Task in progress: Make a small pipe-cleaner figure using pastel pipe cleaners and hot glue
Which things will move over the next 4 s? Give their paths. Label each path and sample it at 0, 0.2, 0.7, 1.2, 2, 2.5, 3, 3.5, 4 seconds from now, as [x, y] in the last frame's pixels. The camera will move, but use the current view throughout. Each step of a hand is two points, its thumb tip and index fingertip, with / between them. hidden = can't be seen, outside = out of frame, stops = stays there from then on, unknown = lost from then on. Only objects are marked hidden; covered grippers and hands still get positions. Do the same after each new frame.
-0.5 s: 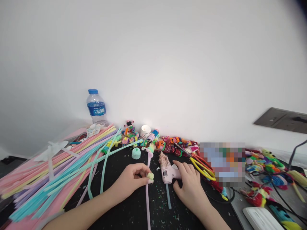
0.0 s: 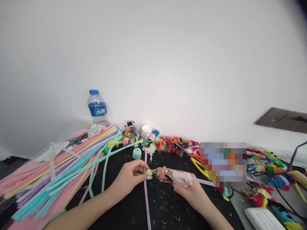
left hand: [150, 177]/[148, 171] [149, 176]/[148, 171] [149, 176]/[147, 171] [149, 177]/[146, 172] [149, 177]/[143, 176] [147, 180]/[143, 178] [146, 179]/[142, 178] [147, 180]/[142, 177] [147, 179]/[141, 175]
right hand: [172, 185]/[172, 183] [171, 185]/[174, 186] [172, 185]/[173, 185] [172, 185]/[174, 186] [172, 187]/[173, 188] [171, 187]/[173, 189] [170, 189]/[172, 190] [172, 187]/[167, 184] [172, 187]/[166, 181]

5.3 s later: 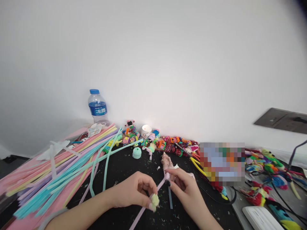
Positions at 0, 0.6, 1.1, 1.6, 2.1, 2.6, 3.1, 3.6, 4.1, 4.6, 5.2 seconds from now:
small yellow-green pipe-cleaner roll: [154, 200] [150, 172] [153, 181] [153, 180] [154, 183] [155, 188] [155, 190] [155, 188] [155, 188] [154, 181] [156, 183]
lilac pipe cleaner: [145, 206] [185, 203] [193, 210] [191, 210] [162, 182] [160, 188] [158, 189] [159, 183] [158, 184] [171, 199] [184, 206]
left hand: [154, 211]/[156, 197] [153, 177]/[150, 173] [155, 188]/[152, 180] [156, 187]/[153, 181] [155, 189]/[155, 183] [156, 194]/[157, 187] [155, 196]/[158, 190] [156, 193]/[156, 189] [157, 194]/[155, 190] [157, 184]/[153, 183] [159, 195]/[156, 181]
right hand: [170, 180]/[165, 173] [184, 168]/[186, 177] [178, 173]/[175, 183] [178, 172]/[181, 182] [165, 181]/[164, 194] [164, 186]/[165, 201] [162, 188]/[165, 203] [166, 188]/[157, 184] [163, 188]/[156, 189] [171, 182]/[164, 174] [169, 187]/[162, 185]

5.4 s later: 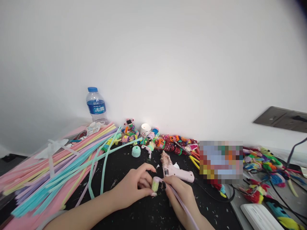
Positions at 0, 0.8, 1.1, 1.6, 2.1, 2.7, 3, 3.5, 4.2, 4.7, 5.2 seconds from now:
small yellow-green pipe-cleaner roll: [155, 185] [154, 188] [154, 188] [153, 188] [152, 191] [153, 188] [156, 183] [143, 161] [143, 159] [147, 168] [146, 167]
lilac pipe cleaner: [183, 206] [184, 210] [184, 210] [181, 209] [178, 214] [178, 211] [183, 205] [173, 160] [172, 155] [177, 166] [177, 163]
left hand: [155, 195]/[155, 176] [153, 194]/[158, 184] [154, 194]/[159, 185] [156, 199]/[159, 183] [153, 194]/[158, 189] [155, 192]/[160, 186] [155, 196]/[159, 179] [144, 165]/[144, 159] [143, 163]/[143, 158] [146, 171]/[148, 167] [146, 171]/[147, 166]
right hand: [166, 185]/[160, 188] [164, 188]/[159, 195] [164, 187]/[160, 195] [163, 186]/[161, 199] [162, 192]/[158, 199] [163, 190]/[159, 194] [166, 185]/[162, 191] [182, 179]/[174, 162] [173, 180]/[168, 179] [168, 181]/[166, 181] [168, 181]/[167, 182]

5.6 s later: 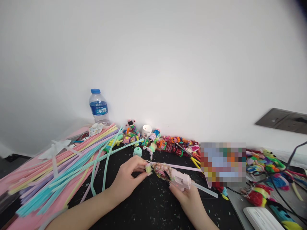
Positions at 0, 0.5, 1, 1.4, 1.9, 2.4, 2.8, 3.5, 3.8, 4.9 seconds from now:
pink hot glue gun: [173, 176] [173, 177] [171, 179] [170, 182] [172, 179] [169, 178] [167, 176] stops
small yellow-green pipe-cleaner roll: [148, 168] [148, 169] [148, 170] [148, 171] [147, 168] [144, 160] [141, 155] [154, 183] [154, 188] [153, 182]
lilac pipe cleaner: [179, 167] [178, 166] [175, 162] [170, 163] [171, 163] [173, 157] [170, 150] [190, 207] [184, 215] [191, 207]
left hand: [148, 172]/[148, 168] [147, 172]/[149, 169] [148, 172]/[150, 171] [147, 172]/[149, 171] [147, 171]/[149, 169] [146, 164]/[144, 159] [143, 159]/[141, 153] [153, 187]/[156, 183] [152, 190]/[157, 187] [155, 190]/[156, 182]
right hand: [169, 182]/[168, 178] [168, 184]/[169, 186] [169, 186]/[171, 190] [167, 188]/[170, 193] [168, 185]/[172, 190] [172, 185]/[168, 179] [178, 185]/[172, 167] [173, 192]/[172, 205] [168, 199]/[166, 209] [169, 193]/[167, 206]

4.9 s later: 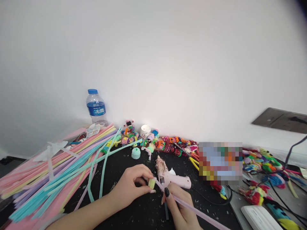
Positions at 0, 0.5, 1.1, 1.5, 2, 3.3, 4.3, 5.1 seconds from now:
small yellow-green pipe-cleaner roll: [152, 183] [152, 190] [153, 192] [153, 181] [154, 184] [154, 207] [154, 187] [153, 183]
lilac pipe cleaner: [189, 208] [189, 214] [183, 216] [195, 204] [197, 203] [187, 192] [186, 189] [190, 199]
left hand: [153, 191]/[154, 183] [152, 193]/[157, 191] [150, 193]/[159, 195] [153, 188]/[156, 176] [156, 193]/[155, 182] [153, 218]/[156, 199] [156, 198]/[158, 186] [157, 191]/[153, 184]
right hand: [167, 193]/[166, 207] [163, 197]/[162, 212] [159, 200]/[155, 210] [167, 188]/[162, 199] [167, 187]/[164, 200] [164, 192]/[161, 201] [165, 190]/[163, 199] [165, 194]/[161, 202]

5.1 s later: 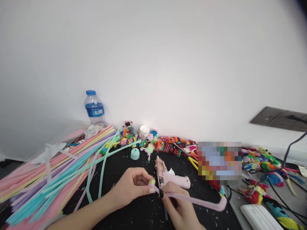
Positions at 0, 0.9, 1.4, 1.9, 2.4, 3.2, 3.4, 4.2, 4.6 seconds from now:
small yellow-green pipe-cleaner roll: [152, 183] [154, 182] [154, 183] [153, 184] [153, 183] [153, 182] [154, 183] [153, 187] [148, 168]
lilac pipe cleaner: [189, 199] [189, 202] [189, 202] [189, 203] [183, 212] [186, 210] [186, 210] [172, 164] [148, 147]
left hand: [156, 192]/[151, 184] [155, 189]/[151, 182] [155, 188]/[150, 181] [155, 186]/[150, 181] [156, 185]/[150, 181] [153, 186]/[152, 187] [154, 186]/[152, 188] [155, 186]/[153, 187] [146, 166]/[144, 165]
right hand: [163, 194]/[160, 203] [163, 192]/[159, 200] [162, 193]/[158, 200] [161, 195]/[156, 202] [158, 199]/[153, 206] [160, 194]/[157, 202] [160, 195]/[158, 204] [170, 182]/[172, 195] [181, 171]/[178, 171]

